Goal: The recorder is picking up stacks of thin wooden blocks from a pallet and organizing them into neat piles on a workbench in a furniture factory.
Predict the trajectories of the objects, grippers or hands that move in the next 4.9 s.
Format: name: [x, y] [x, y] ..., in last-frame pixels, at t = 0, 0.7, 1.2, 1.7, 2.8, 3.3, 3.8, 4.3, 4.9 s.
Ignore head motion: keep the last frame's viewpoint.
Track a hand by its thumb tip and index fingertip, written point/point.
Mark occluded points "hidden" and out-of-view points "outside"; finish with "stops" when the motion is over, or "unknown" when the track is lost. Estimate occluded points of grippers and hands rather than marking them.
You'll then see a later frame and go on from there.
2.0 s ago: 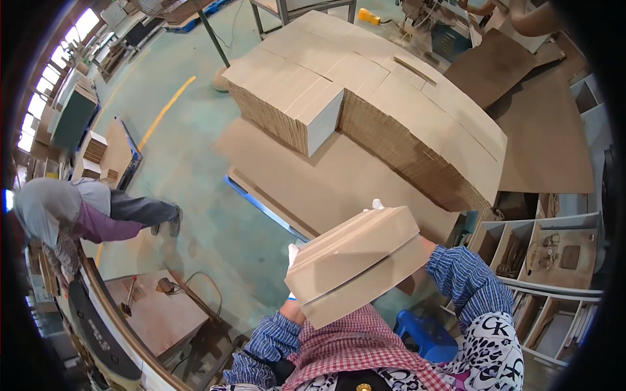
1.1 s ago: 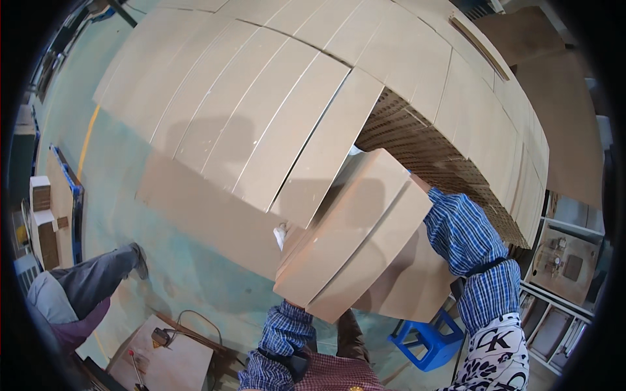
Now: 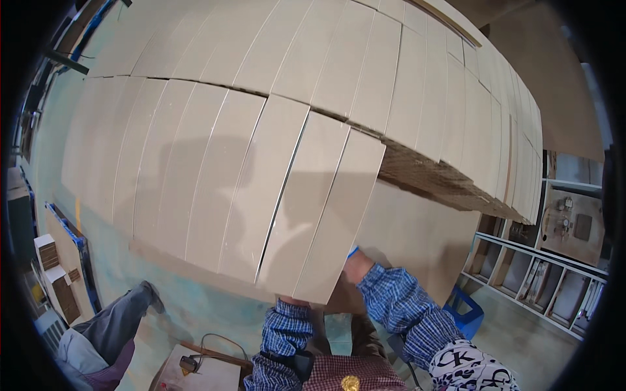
double stack of thin wooden boards: [318, 210] [314, 205] [316, 195] [316, 195] [316, 195] [316, 195] hidden hidden hidden
left hand: [276, 253]/[296, 240] [243, 315]/[255, 293] [252, 351]/[270, 335] [267, 367]/[277, 354] outside outside outside outside outside
right hand: [322, 210]/[308, 205] [394, 135]/[355, 128] [376, 164]/[346, 159] [276, 253]/[283, 222] [408, 270]/[406, 265] [326, 343]/[332, 338] outside outside outside

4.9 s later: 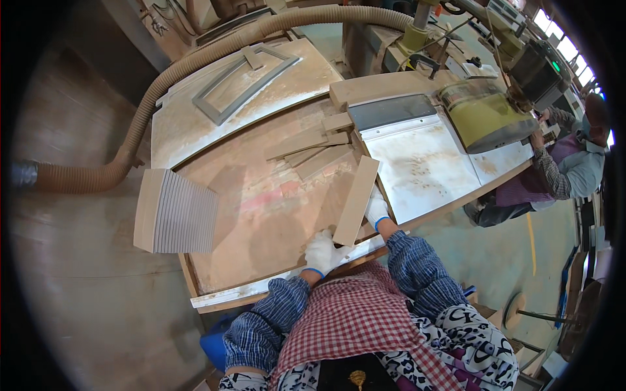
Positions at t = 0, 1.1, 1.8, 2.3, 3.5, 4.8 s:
narrow stack of thin wooden boards: [356, 200] [235, 225] [212, 215] [203, 217] stops
bundle of white-edged wooden slats: hidden hidden hidden [323, 167] [291, 208] [301, 249]
left hand: [350, 248]/[334, 235] [258, 263]/[252, 258] [232, 249]/[222, 250] [278, 191]/[270, 183] [291, 237]/[273, 221] [286, 269]/[268, 247]
right hand: [359, 196]/[363, 183] [260, 210]/[256, 196] [241, 205]/[241, 189] [316, 192]/[315, 192] [289, 224]/[283, 225] [321, 252]/[317, 221]

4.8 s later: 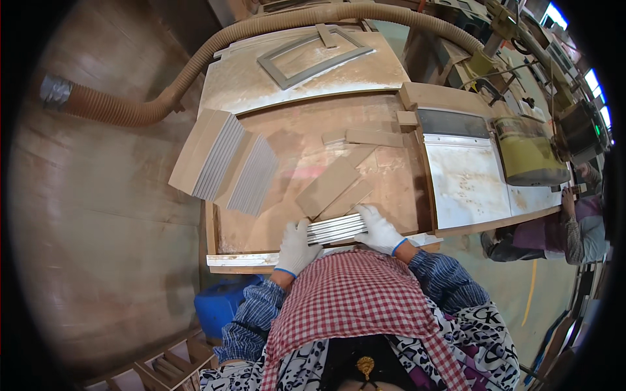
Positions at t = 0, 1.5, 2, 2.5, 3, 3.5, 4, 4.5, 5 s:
bundle of white-edged wooden slats: [336, 230] [341, 219] [337, 219] [314, 192] [246, 173] [234, 161] [226, 161] stops
left hand: [318, 246]/[305, 220] [319, 233]/[303, 204] [319, 234]/[306, 212] [271, 241]/[258, 226] [250, 257]/[244, 247] [268, 251]/[262, 241] [328, 234]/[323, 230] [318, 216]/[313, 210] [314, 213]/[307, 214]
right hand: [357, 237]/[360, 206] [366, 203]/[375, 179] [357, 225]/[356, 197] [317, 209]/[325, 194] [234, 160]/[239, 163] [245, 157]/[252, 166] [379, 226]/[387, 218] [371, 182]/[370, 176] [361, 182]/[365, 178]

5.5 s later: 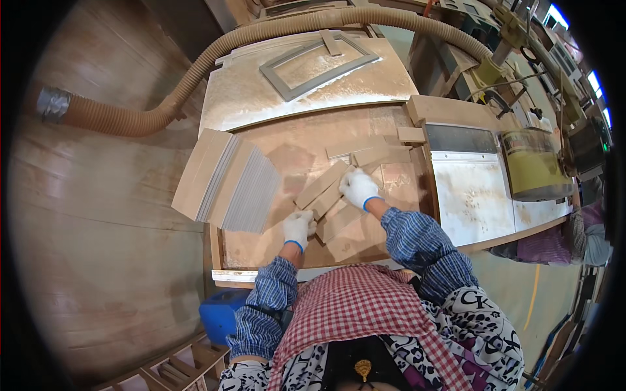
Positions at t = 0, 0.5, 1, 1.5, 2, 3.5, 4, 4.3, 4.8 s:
small bunch of wooden slats: [329, 196] [326, 192] [318, 189] [342, 203] [347, 217] [236, 183] [226, 178] [222, 184] [225, 179]
single thin wooden slat: hidden hidden hidden hidden hidden hidden hidden [214, 179] [295, 102]
left hand: [310, 211]/[311, 215] [311, 211]/[309, 213] [301, 208]/[296, 207] [316, 227]/[315, 214] [315, 230]/[313, 237] [214, 226]/[217, 229] [201, 223]/[203, 223] [195, 230]/[188, 227] [191, 249]/[190, 246]
right hand: [342, 187]/[347, 184] [349, 180]/[358, 170] [342, 171]/[346, 164] [364, 183]/[364, 178] [373, 196]/[375, 194] [260, 136]/[269, 144] [235, 133]/[245, 131] [241, 160]/[215, 139] [314, 127]/[326, 108]

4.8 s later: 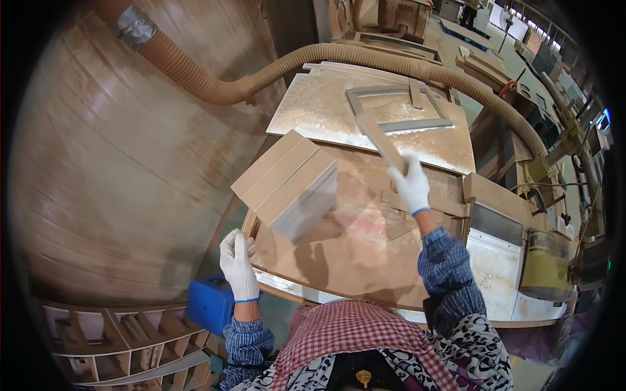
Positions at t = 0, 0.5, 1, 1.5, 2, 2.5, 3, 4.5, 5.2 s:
narrow stack of thin wooden boards: [303, 197] [303, 197] [305, 195] [334, 202] [330, 223] [331, 249] [301, 253] [341, 300] outside
tall stack of thin wooden boards: [282, 178] [282, 178] [286, 179] [307, 185] [304, 202] [308, 226] [284, 230] [375, 297] outside
left hand: [238, 236]/[236, 231] [229, 203]/[250, 195] [232, 200]/[256, 190] [264, 231]/[281, 225] [268, 240]/[280, 231] [279, 264]/[292, 256] [262, 242]/[275, 239] [374, 298]/[370, 309] outside
right hand: [389, 172]/[403, 159] [335, 137]/[327, 143] [326, 133]/[313, 143] [329, 185]/[325, 185] [336, 206]/[332, 200] [348, 205]/[341, 212] [325, 199]/[314, 218] [389, 371]/[374, 346] outside

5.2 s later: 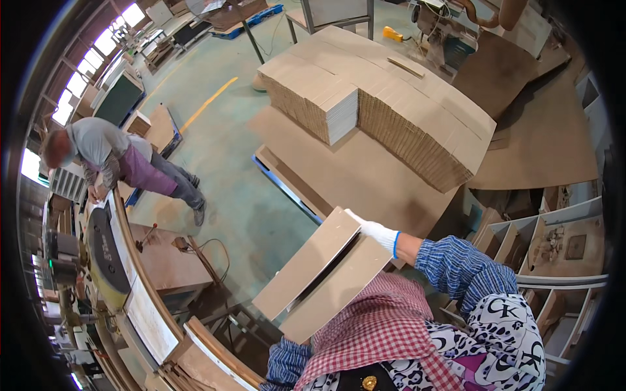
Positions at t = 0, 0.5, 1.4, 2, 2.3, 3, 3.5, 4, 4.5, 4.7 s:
narrow stack of thin wooden boards: [340, 288] [350, 189] [360, 163] [360, 158] [366, 154] [351, 122] [351, 122] [351, 122] [351, 122] hidden
tall stack of thin wooden boards: [308, 264] [332, 168] [345, 150] [346, 145] [351, 142] [344, 113] [344, 113] [344, 113] hidden hidden
left hand: [275, 288]/[289, 281] [300, 182]/[314, 181] unknown
right hand: [342, 211]/[337, 229] [357, 150]/[351, 165] [362, 137]/[362, 148] [359, 163]/[346, 161] [364, 159]/[351, 157] [368, 155]/[361, 156] [361, 153]/[354, 163] [379, 252]/[390, 259] [275, 272]/[285, 277] [232, 345]/[241, 346]

